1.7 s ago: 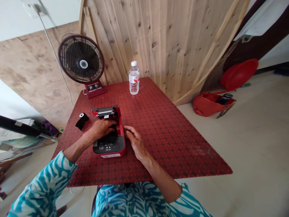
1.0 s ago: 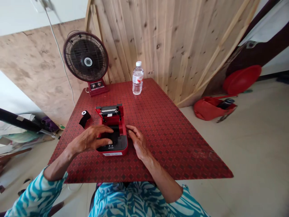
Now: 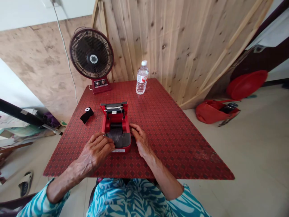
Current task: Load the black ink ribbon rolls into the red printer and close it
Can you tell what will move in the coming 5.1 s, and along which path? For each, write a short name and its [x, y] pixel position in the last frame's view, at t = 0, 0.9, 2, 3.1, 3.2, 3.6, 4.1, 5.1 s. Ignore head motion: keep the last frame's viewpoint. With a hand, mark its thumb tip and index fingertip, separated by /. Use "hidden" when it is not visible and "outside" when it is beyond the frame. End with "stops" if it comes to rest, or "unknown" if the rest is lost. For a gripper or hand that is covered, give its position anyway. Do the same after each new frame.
black ribbon roll with white core: [116, 129] [114, 130] hidden hidden hidden hidden hidden [116, 122]
left hand: [111, 148]/[115, 149] [111, 154]/[117, 154] [104, 141]/[106, 130] [107, 150]/[103, 130] [106, 149]/[103, 130] [102, 135]/[102, 125] [103, 136]/[103, 125] [104, 130]/[104, 125]
right hand: [131, 129]/[128, 125] [127, 100]/[121, 100] [127, 125]/[125, 117] [131, 127]/[128, 122] stops

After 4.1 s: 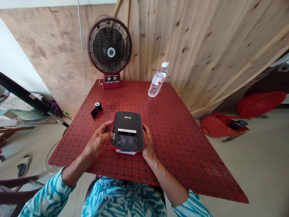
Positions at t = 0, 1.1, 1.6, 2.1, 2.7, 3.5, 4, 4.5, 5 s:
red printer with black lid: [128, 133] [118, 128] [118, 128] [119, 129] [118, 127] [116, 128] [115, 128] [117, 129] [121, 129]
black ribbon roll with white core: hidden [128, 122] [128, 122] [128, 122] [128, 122] [126, 122] [123, 123] [123, 127] [74, 121]
left hand: [114, 134]/[114, 123] [117, 129]/[116, 123] [117, 108]/[112, 99] unknown

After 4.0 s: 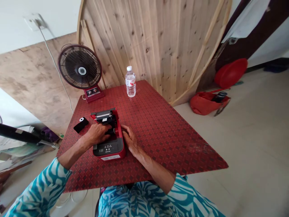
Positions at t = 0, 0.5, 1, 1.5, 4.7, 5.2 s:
black ribbon roll with white core: [109, 131] [107, 134] [60, 143] [77, 136] [90, 123] [90, 123]
left hand: [108, 134]/[110, 129] [105, 137]/[108, 132] [63, 145]/[59, 141] [80, 137]/[78, 133] unknown

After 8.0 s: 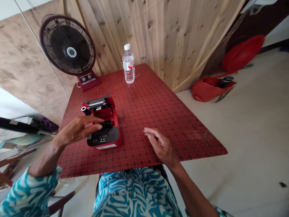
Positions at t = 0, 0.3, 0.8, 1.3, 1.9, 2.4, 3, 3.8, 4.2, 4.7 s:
left hand: [102, 127]/[107, 122] [102, 129]/[106, 131] [101, 145]/[106, 144] [102, 150]/[107, 144] [98, 150]/[96, 134] [94, 149]/[89, 130] [89, 135]/[88, 125] [91, 133]/[92, 123] stops
right hand: [149, 135]/[144, 131] [148, 135]/[143, 131] [146, 135]/[142, 130] [115, 96]/[110, 96] [115, 120]/[112, 114] [118, 120]/[114, 112] [121, 120]/[117, 116] [120, 122]/[117, 116] [121, 121]/[119, 115] [107, 138]/[100, 132]

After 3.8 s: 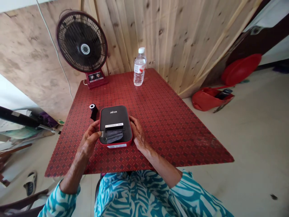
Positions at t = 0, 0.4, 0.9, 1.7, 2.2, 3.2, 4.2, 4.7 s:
black ribbon roll with white core: hidden hidden hidden hidden [115, 124] [107, 122] [85, 120] [85, 120]
left hand: [102, 131]/[101, 122] [102, 131]/[101, 121] [102, 131]/[101, 122] [103, 131]/[102, 121] [102, 132]/[103, 122] [103, 124]/[105, 115] [93, 111]/[94, 108] unknown
right hand: [131, 122]/[127, 117] [132, 122]/[129, 115] [120, 137]/[114, 131] [135, 123]/[130, 118] [134, 132]/[130, 128] [134, 136]/[129, 130] stops

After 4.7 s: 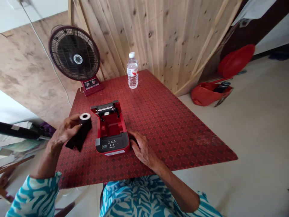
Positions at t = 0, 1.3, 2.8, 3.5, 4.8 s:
right hand: [132, 140]/[126, 134] [132, 142]/[125, 134] [123, 119]/[120, 123] [125, 125]/[119, 120] [128, 127]/[124, 121]

